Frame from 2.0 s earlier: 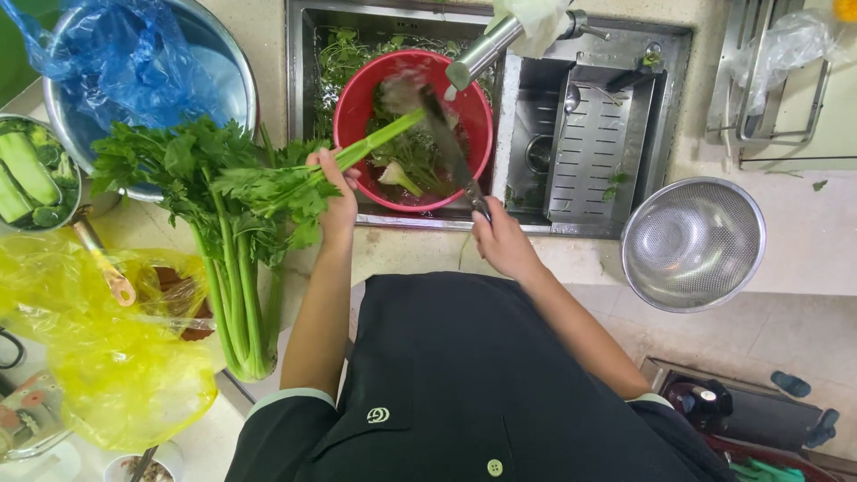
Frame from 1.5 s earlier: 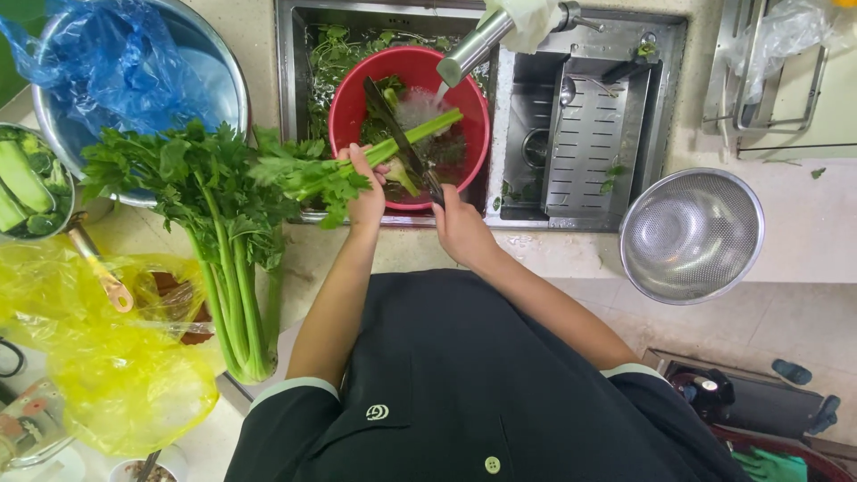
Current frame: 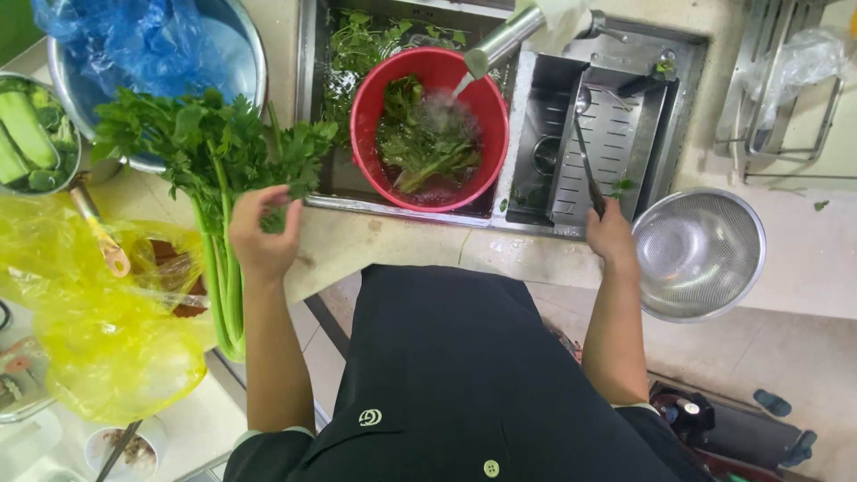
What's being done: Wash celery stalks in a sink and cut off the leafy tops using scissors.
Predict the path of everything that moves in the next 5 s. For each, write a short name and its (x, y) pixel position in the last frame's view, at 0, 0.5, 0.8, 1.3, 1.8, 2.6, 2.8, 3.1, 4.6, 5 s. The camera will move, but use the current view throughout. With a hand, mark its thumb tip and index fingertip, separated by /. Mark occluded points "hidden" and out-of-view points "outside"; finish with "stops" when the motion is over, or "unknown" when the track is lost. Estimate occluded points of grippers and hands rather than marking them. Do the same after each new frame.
kitchen knife with dark handle: (588, 167) (586, 142) (573, 164) (573, 164) (573, 164) (573, 164) (573, 164) (573, 164) (573, 164) (595, 158)
leafy celery bunch: (214, 214) (232, 191) (188, 199) (175, 147) (201, 127) (110, 223) (67, 262) (93, 206) (133, 210) (133, 210)
single leafy celery stalk: hidden hidden (273, 176) (245, 110) (380, 71) (562, 167) (617, 138) (636, 92) (263, 155) (233, 207)
left hand: (296, 204)/(283, 189) (267, 259)/(225, 245) (251, 259)/(224, 237) (255, 173)/(218, 151) (320, 164)/(294, 149) (149, 224)/(136, 193) (79, 261)/(67, 237) (178, 243)/(120, 238) (401, 143)/(400, 142) (305, 152)/(316, 163)
right hand: (591, 211)/(604, 200) (578, 195)/(603, 177) (528, 175)/(531, 169) (308, 204)/(310, 179) (371, 189)/(373, 181) (402, 228)/(379, 215) (474, 190)/(453, 181) (474, 130)/(464, 107) (535, 172)/(541, 159) (558, 196)/(594, 173)

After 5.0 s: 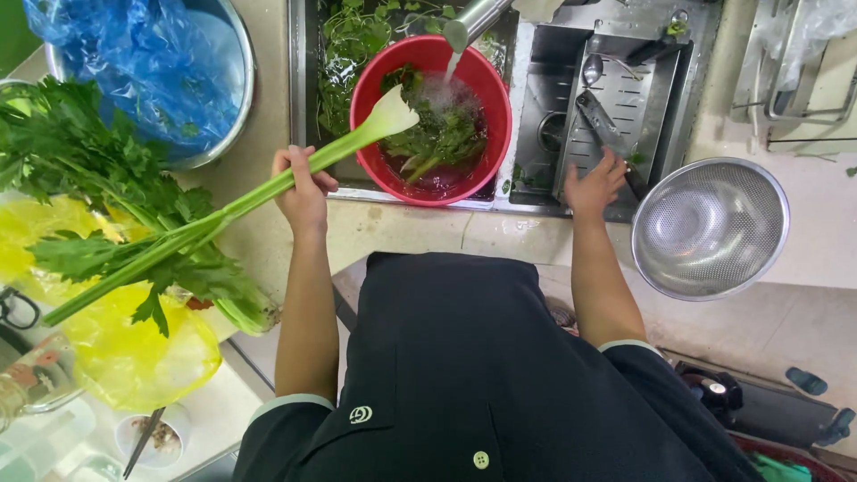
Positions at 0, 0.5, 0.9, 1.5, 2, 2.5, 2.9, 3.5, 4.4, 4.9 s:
kitchen knife with dark handle: (607, 134) (596, 125) (593, 113) (568, 122) (417, 143) (418, 139) (449, 130) (484, 125) (380, 133) (475, 147)
single leafy celery stalk: (228, 212) (238, 201) (244, 201) (259, 193) (312, 197) (306, 184) (313, 164) (326, 164) (348, 138) (370, 109)
left hand: (296, 150)/(309, 161) (293, 155)/(316, 159) (302, 154)/(325, 159) (314, 155)/(332, 163) (343, 157)/(354, 163) (350, 139)/(358, 148) (372, 151)/(385, 163) (323, 152)/(343, 154) (351, 129)/(368, 143) (392, 139)/(378, 149)
right hand: (568, 176)/(606, 149) (606, 160)/(631, 153) (581, 176)/(612, 164) (557, 186)/(557, 187) (448, 207)/(456, 196) (442, 194)/(452, 187) (452, 162)/(445, 174) (487, 167)/(480, 170) (413, 202)/(425, 193) (497, 207)/(502, 212)

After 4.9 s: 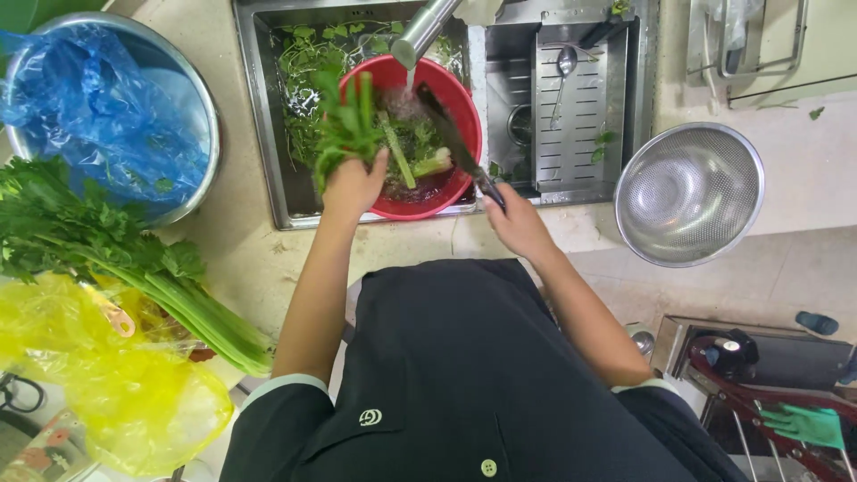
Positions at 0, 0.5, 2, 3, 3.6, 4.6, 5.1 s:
kitchen knife with dark handle: (457, 145) (569, 118) (313, 196) (294, 128) (347, 152) (294, 169) (285, 194)
leafy celery bunch: (127, 261) (127, 261) (168, 275) (230, 195) (300, 145) (257, 168) (266, 183)
single leafy celery stalk: (351, 123) (405, 134) hidden hidden hidden hidden hidden
single leafy celery stalk: hidden hidden hidden hidden (177, 239) outside (53, 480)
left hand: (375, 150)/(363, 162) (291, 188)/(332, 178) (243, 291)/(208, 275) (279, 222)/(262, 207) (248, 272)/(238, 264) outside/(43, 465) outside/(45, 478)
right hand: (486, 200)/(493, 204) (546, 178)/(542, 175) (369, 249)/(364, 225) (311, 257)/(317, 215) (317, 197)/(319, 170) (258, 240)/(275, 217) (260, 239)/(270, 226)

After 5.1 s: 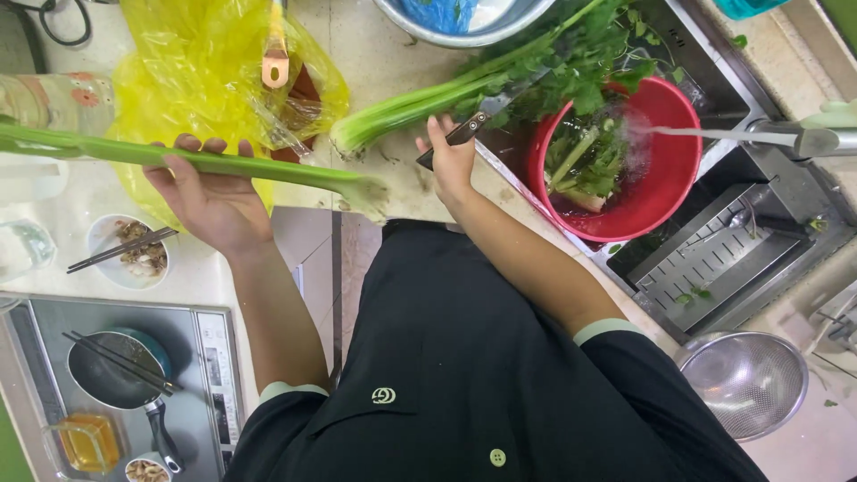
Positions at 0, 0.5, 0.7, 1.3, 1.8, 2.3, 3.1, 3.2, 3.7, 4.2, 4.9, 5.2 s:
kitchen knife with dark handle: (489, 110) (528, 141) (584, 167) (668, 247) (636, 218) (621, 177) (674, 215) (678, 212) (693, 211) (626, 190) (653, 229) (694, 280)
leafy celery bunch: (475, 83) (503, 100) stops
single leafy celery stalk: (161, 155) (292, 133) (394, 136) (506, 165) (534, 163) (553, 162) (533, 173) (533, 168) (559, 168) (569, 158) (633, 154) (697, 205)
left hand: (166, 163)/(153, 147) (312, 124)/(312, 113) (409, 124)/(413, 120) (519, 148)/(543, 162) (560, 148)/(577, 148) (590, 151)/(579, 158) (590, 191)/(590, 193) (583, 188)/(583, 192) (542, 141)/(556, 161) (580, 153)/(586, 160) (593, 208)/(581, 180) (605, 228)/(633, 223)
right hand: (433, 122)/(447, 119) (493, 171)/(496, 168) (559, 200)/(543, 197) (639, 273)/(632, 266) (611, 276)/(615, 264) (604, 227)/(604, 223) (626, 225)/(628, 226) (641, 222)/(635, 226) (641, 229)/(642, 231) (596, 255)/(592, 258) (621, 278)/(616, 278) (649, 309)/(643, 308)

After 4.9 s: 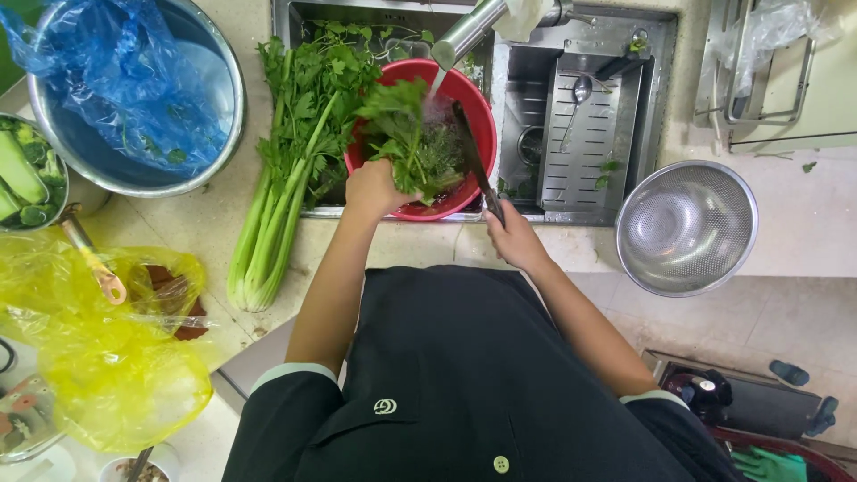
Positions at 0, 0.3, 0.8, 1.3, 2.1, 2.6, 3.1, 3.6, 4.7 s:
kitchen knife with dark handle: (475, 161) (539, 170) (453, 164) (361, 173) (377, 117) (388, 104) (391, 103) (484, 98) (483, 205)
leafy celery bunch: (292, 167) (292, 167) (289, 157) (313, 149) (274, 134) (230, 131) (96, 189) (84, 245) (281, 234)
single leafy celery stalk: (399, 127) (431, 139) hidden hidden hidden hidden hidden hidden hidden
single leafy celery stalk: hidden hidden hidden hidden (321, 136) (335, 89) (421, 59) (586, 62) (371, 170)
left hand: (414, 185)/(390, 172) (393, 206)/(400, 190) (303, 219)/(249, 187) (314, 234)/(277, 216) (325, 206)/(290, 183) (313, 182)/(268, 177) (234, 207)/(176, 206) (211, 296)/(161, 291) (393, 196)/(406, 154)
right hand: (485, 215)/(487, 216) (529, 219)/(527, 221) (466, 224)/(472, 219) (388, 231)/(398, 223) (345, 216)/(368, 196) (347, 202)/(362, 179) (368, 198)/(369, 162) (466, 203)/(468, 179) (513, 238)/(490, 209)

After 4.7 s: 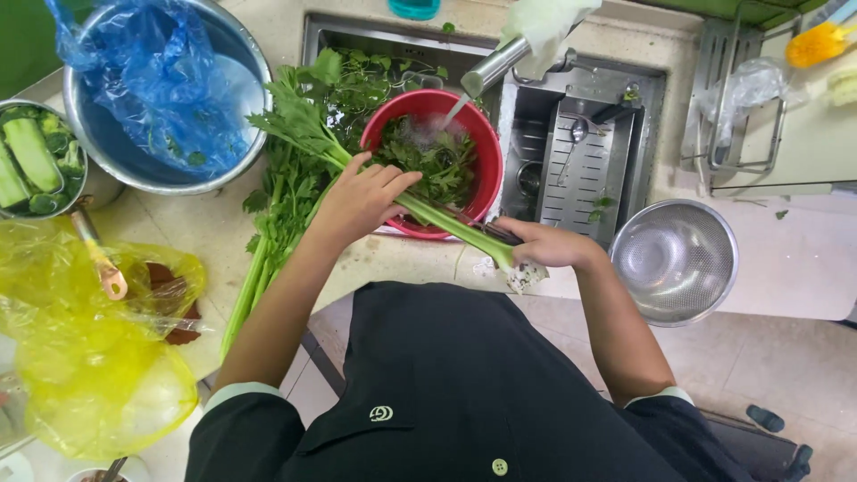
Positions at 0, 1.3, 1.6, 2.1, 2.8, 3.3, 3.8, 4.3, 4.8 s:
kitchen knife with dark handle: (485, 228) (434, 188) (461, 188) (513, 182) (432, 195) (457, 183) (530, 206) (497, 207) (404, 210)
leafy celery bunch: (279, 228) (279, 228) (279, 228) (279, 228) (279, 228) (279, 228) (279, 228) (290, 231) (246, 202)
single leafy celery stalk: (382, 187) (361, 199) (358, 231) (390, 227) (392, 208) (364, 207) (438, 158) (438, 158) hidden
left hand: (400, 214)/(416, 174) (371, 206)/(354, 207) (397, 232)/(385, 219) (405, 238)/(391, 227) (409, 213)/(398, 204) (407, 193)/(398, 178) (435, 205)/(436, 178) (293, 282)/(260, 263) (294, 266)/(260, 248)
right hand: (512, 261)/(491, 233) (454, 229)/(459, 218) (461, 228)/(459, 226) (491, 209)/(492, 212) (454, 250)/(461, 244) (466, 219)/(472, 220) (523, 251)/(524, 256) (505, 247)/(511, 245) (430, 256)/(439, 242)

